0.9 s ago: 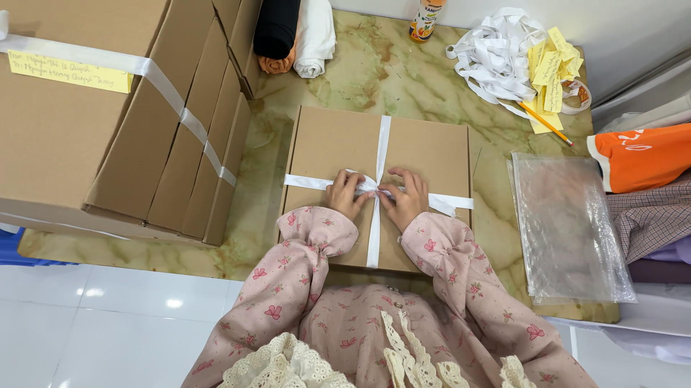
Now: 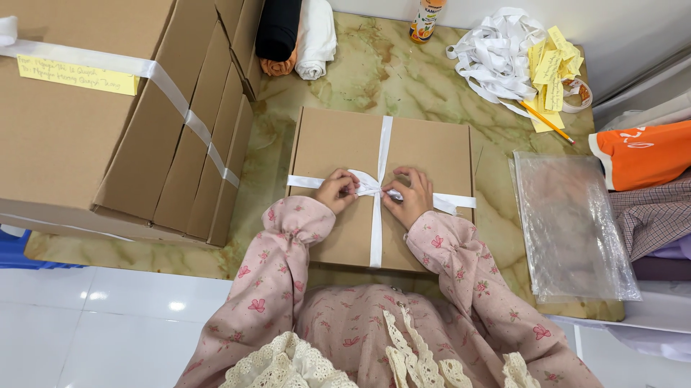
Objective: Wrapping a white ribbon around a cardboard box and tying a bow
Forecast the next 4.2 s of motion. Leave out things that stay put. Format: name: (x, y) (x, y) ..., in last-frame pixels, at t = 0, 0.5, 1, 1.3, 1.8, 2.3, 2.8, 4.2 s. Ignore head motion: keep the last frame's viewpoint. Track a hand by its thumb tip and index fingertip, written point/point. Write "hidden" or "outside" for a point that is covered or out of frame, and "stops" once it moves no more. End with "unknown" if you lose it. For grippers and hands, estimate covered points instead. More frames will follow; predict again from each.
left hand: (358, 197)/(352, 195) (348, 173)/(343, 171) (363, 170)/(357, 169) (359, 177)/(355, 173) (357, 177)/(354, 171) (353, 178)/(350, 173) (349, 176)/(346, 170) (347, 170)/(343, 163)
right hand: (385, 196)/(386, 192) (400, 197)/(409, 179) (403, 183)/(407, 182) (406, 166)/(411, 162) (464, 167)/(434, 213) (404, 182)/(406, 181) (411, 180)/(415, 181) (434, 194)/(440, 187)

